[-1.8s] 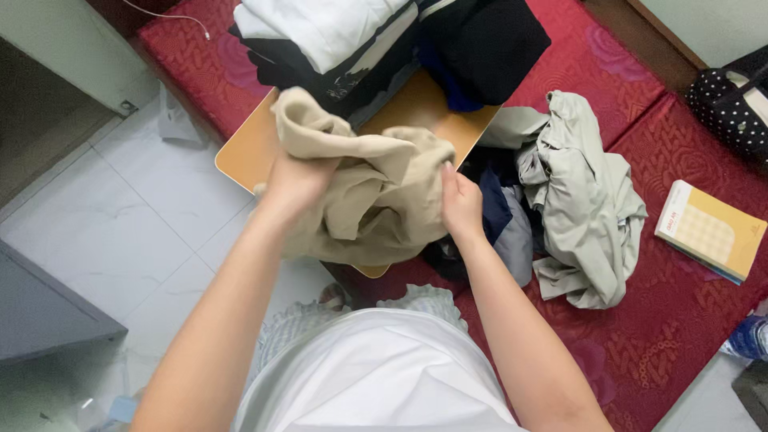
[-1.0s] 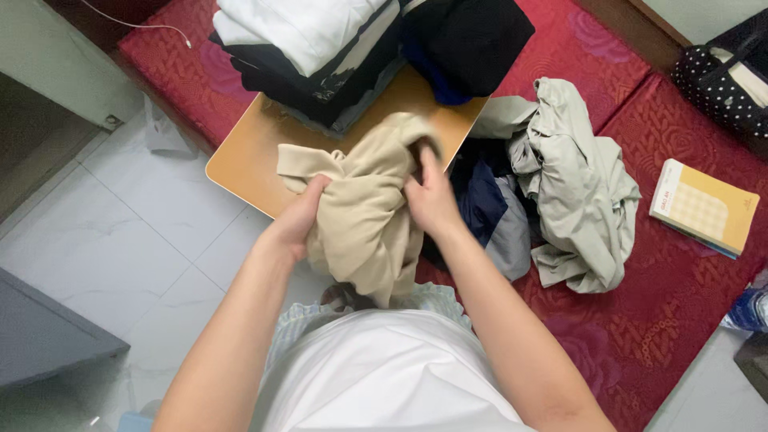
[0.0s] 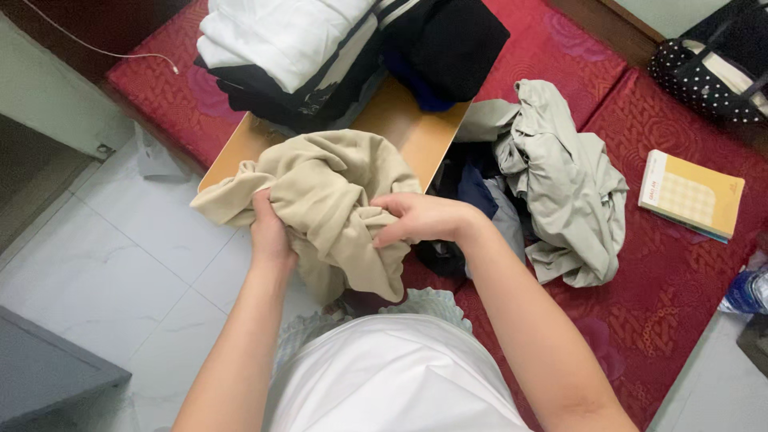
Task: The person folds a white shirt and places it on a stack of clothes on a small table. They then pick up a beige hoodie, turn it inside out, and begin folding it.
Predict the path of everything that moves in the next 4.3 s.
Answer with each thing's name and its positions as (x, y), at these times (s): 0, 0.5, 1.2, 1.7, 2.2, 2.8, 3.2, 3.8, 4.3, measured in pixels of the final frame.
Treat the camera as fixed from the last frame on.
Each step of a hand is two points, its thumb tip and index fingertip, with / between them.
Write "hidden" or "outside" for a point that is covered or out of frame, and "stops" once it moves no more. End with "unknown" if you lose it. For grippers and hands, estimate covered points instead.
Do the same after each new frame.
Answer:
beige polo shirt: (330, 206) (345, 204) (308, 201) (317, 202) (327, 196) (312, 209) (344, 224) (343, 216) (354, 219)
left hand: (267, 185)/(294, 180) (256, 180)/(259, 175) (266, 170)/(279, 160) (308, 172)/(305, 151) (282, 148)/(289, 136) (263, 152)/(285, 137) (332, 169)/(354, 175) (246, 180)/(295, 171) (284, 202)/(287, 160)
right hand: (375, 235)/(367, 222) (469, 177)/(490, 159) (365, 232)/(358, 227) (367, 188)/(327, 208) (360, 244)/(346, 226) (461, 208)/(471, 161) (389, 211)/(351, 143) (442, 155)/(426, 141) (438, 171)/(434, 152)

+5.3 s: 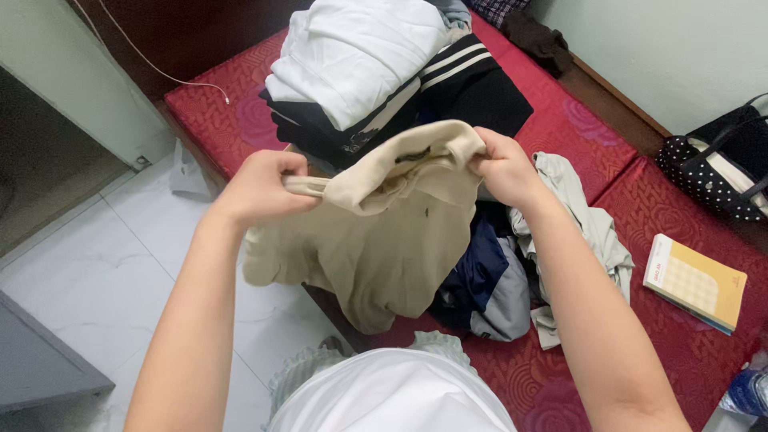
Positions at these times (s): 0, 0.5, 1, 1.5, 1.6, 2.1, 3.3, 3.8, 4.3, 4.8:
beige polo shirt: (378, 226) (378, 215) (387, 230) (374, 226) (374, 227) (387, 235) (387, 234) (427, 199) (431, 203) (424, 207)
left hand: (313, 199)/(295, 189) (308, 167)/(311, 161) (337, 198)/(326, 202) (339, 166)/(334, 157) (337, 154)/(331, 157) (357, 174)/(340, 178) (392, 201)/(401, 182) (376, 203)/(373, 178) (427, 240)/(409, 201) (367, 215)/(369, 207)
right hand: (467, 160)/(454, 150) (460, 157)/(463, 145) (473, 194)/(465, 175) (466, 163)/(456, 164) (469, 159)/(458, 159) (441, 168)/(451, 160) (399, 183)/(419, 148) (458, 129)/(486, 102) (444, 127)/(479, 114) (462, 156)/(492, 108)

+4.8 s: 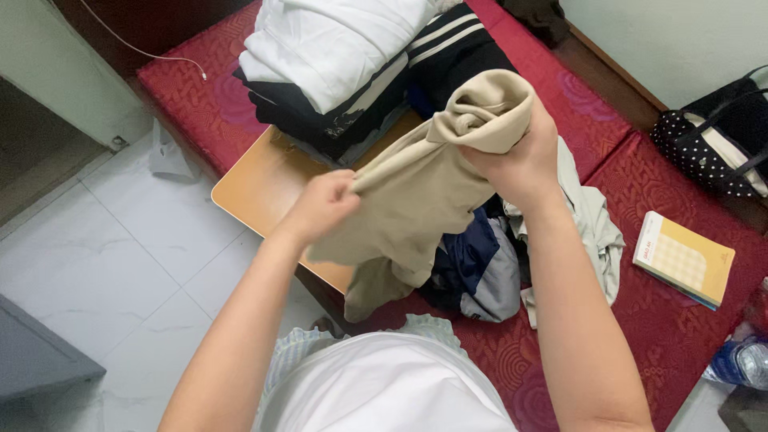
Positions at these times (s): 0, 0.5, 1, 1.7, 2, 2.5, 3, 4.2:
beige polo shirt: (414, 194) (425, 192) (478, 166) (467, 165) (441, 168) (519, 81) (489, 124) (540, 167)
left hand: (356, 203)/(358, 194) (340, 189)/(342, 183) (385, 168)/(385, 151) (329, 144)/(348, 133) (327, 112)/(344, 106) (355, 79)/(370, 67) (323, 83)/(342, 68) (406, 234)/(413, 223)
right hand: (453, 140)/(484, 88) (484, 129)/(514, 72) (560, 79)/(601, 65) (553, 122)/(568, 87) (543, 183)/(537, 126) (633, 65)/(674, 35) (625, 65)/(640, 43) (638, 124)/(697, 46)

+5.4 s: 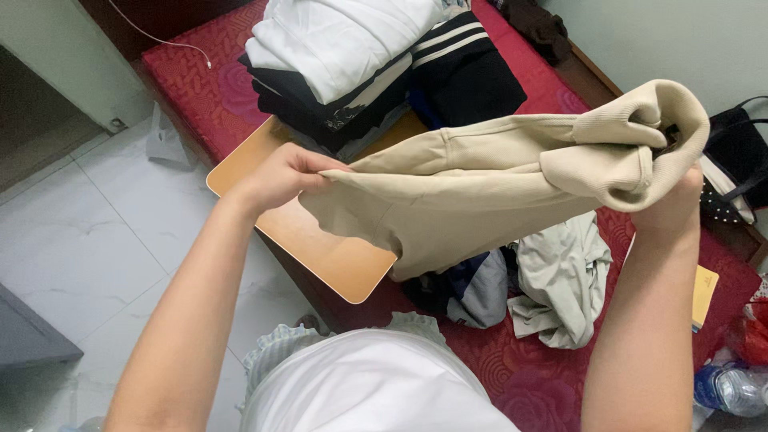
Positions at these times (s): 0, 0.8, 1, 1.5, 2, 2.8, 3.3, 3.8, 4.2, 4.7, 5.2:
beige polo shirt: (498, 192) (558, 232) (561, 236) (505, 169) (498, 170) (479, 186) (580, 196) (579, 196) (554, 194) (549, 172) (506, 184)
left hand: (327, 185)/(347, 176) (447, 270)/(457, 265) (449, 267)/(452, 267) (376, 177)/(369, 171) (357, 200)/(353, 186) (323, 163)/(338, 165) (388, 256)/(385, 258) (427, 201)/(414, 186) (412, 210)/(432, 179) (445, 208)/(459, 170) (436, 222)/(437, 214)
right hand: (597, 150)/(654, 113) (681, 190)/(667, 155) (695, 179)/(678, 151) (647, 139)/(659, 114) (591, 139)/(603, 105) (628, 149)/(642, 125) (705, 136)/(707, 111) (733, 132)/(714, 105) (692, 120)/(695, 103) (634, 124)/(634, 108) (576, 121)/(578, 98)

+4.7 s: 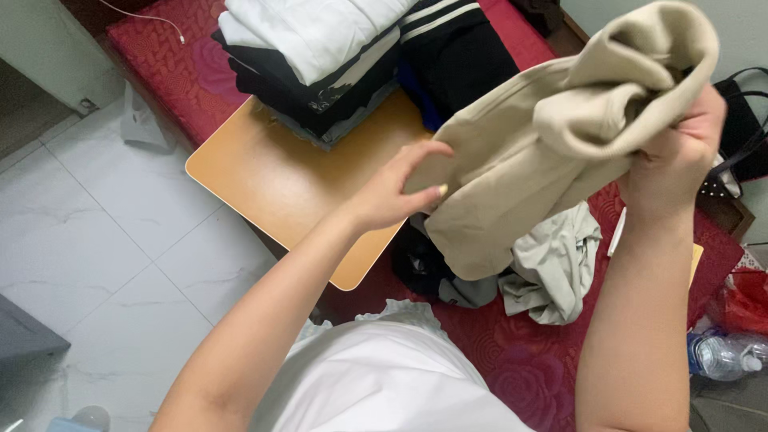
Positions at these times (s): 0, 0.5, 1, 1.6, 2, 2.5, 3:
beige polo shirt: (546, 156) (501, 169) (477, 173) (476, 150) (451, 136) (375, 211) (365, 174)
left hand: (437, 195)/(452, 155) (428, 210)/(430, 201) (411, 243)/(407, 219) (305, 125)/(321, 108) (464, 133)/(473, 133) (429, 175)/(419, 166) (399, 174)/(384, 160)
right hand: (636, 104)/(637, 86) (574, 101)/(577, 76) (561, 90)/(566, 73) (606, 94)/(611, 85) outside/(530, 3) (449, 141)/(449, 145) (449, 130)/(447, 139)

